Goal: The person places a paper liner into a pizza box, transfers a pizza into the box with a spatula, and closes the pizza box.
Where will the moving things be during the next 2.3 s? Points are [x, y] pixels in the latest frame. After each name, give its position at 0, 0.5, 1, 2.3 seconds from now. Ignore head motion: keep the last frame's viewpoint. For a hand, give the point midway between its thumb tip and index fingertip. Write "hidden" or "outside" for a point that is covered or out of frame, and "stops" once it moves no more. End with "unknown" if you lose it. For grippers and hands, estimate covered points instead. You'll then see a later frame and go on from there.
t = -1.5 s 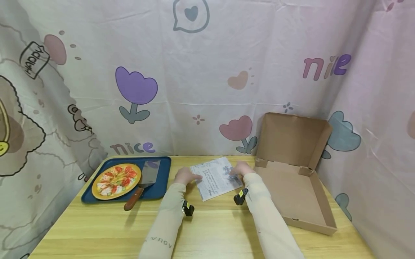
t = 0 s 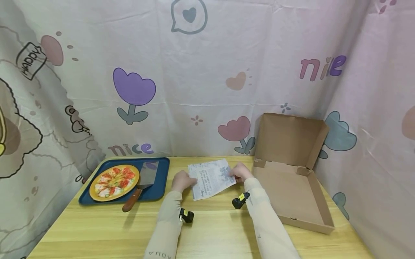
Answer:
printed white paper liner: [211, 179] [209, 174] [209, 171] [221, 167]
left hand: [188, 183] [183, 178] [183, 177] [195, 169]
right hand: [226, 177] [224, 175] [224, 173] [239, 170]

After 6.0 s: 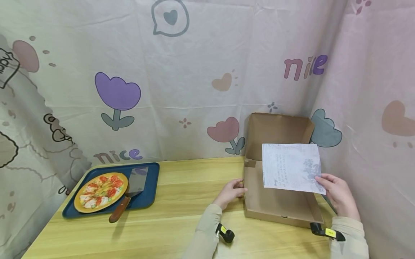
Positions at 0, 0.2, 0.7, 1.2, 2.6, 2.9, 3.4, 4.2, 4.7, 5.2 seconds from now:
printed white paper liner: [292, 168] [292, 168] [285, 171] [282, 174] [278, 183] [279, 185] [278, 188] stops
right hand: [311, 178] [313, 178] [306, 180] [302, 181] [298, 185] [298, 186] [298, 188] [299, 192] [300, 196] [300, 196]

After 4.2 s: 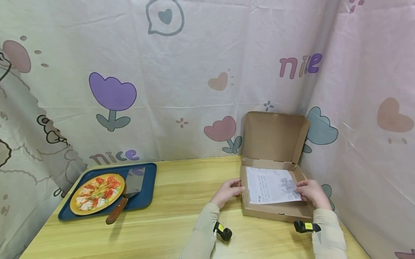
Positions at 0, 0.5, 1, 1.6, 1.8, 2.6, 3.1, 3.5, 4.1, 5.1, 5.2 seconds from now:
left hand: [240, 186] [240, 186] [240, 186] [240, 186] [240, 186] [229, 180] [207, 173] [182, 173] [151, 178] [96, 186] [92, 186]
right hand: [296, 190] [297, 193] [297, 193] [304, 189] [305, 186] [305, 174] [302, 168] [290, 161] [254, 157] [195, 167] [188, 170]

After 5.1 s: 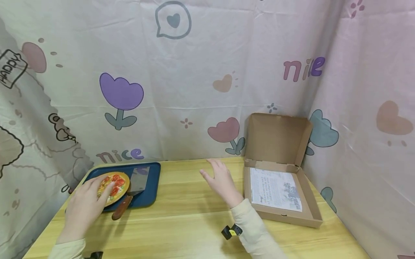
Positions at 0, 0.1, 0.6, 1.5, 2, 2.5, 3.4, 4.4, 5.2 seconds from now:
metal spatula with wooden handle: [134, 191] [134, 191] [134, 191] [134, 191] [134, 191] [128, 189] [131, 188] [141, 183] [146, 177]
left hand: [103, 182] [99, 182] [74, 189] [62, 205] [57, 207] [59, 209] stops
right hand: [199, 166] [192, 168] [165, 180] [129, 199] [113, 209] [103, 217] [121, 211] [147, 192] [155, 191]

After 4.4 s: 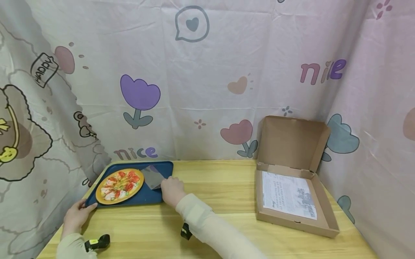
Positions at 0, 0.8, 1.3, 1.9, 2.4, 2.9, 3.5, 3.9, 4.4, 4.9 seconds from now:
metal spatula with wooden handle: [158, 182] [160, 179] [161, 178] [163, 179] [168, 182] [168, 182] [167, 185] [162, 189] [160, 191] [157, 192]
right hand: [160, 190] [167, 189] [170, 186] [174, 180] [182, 179] [185, 179] [184, 181] [179, 185] [176, 189] [172, 190]

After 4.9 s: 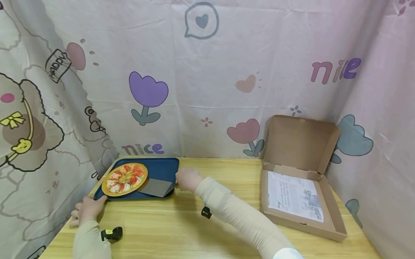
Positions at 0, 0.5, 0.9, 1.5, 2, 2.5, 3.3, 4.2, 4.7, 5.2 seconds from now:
metal spatula with wooden handle: [163, 188] [162, 188] [160, 188] [159, 188] [158, 188] [156, 188] [154, 187] [152, 186] [151, 185] [148, 184]
right hand: [178, 187] [177, 186] [172, 190] [170, 193] [167, 192] [165, 191] [161, 191] [158, 190] [155, 188] [152, 188]

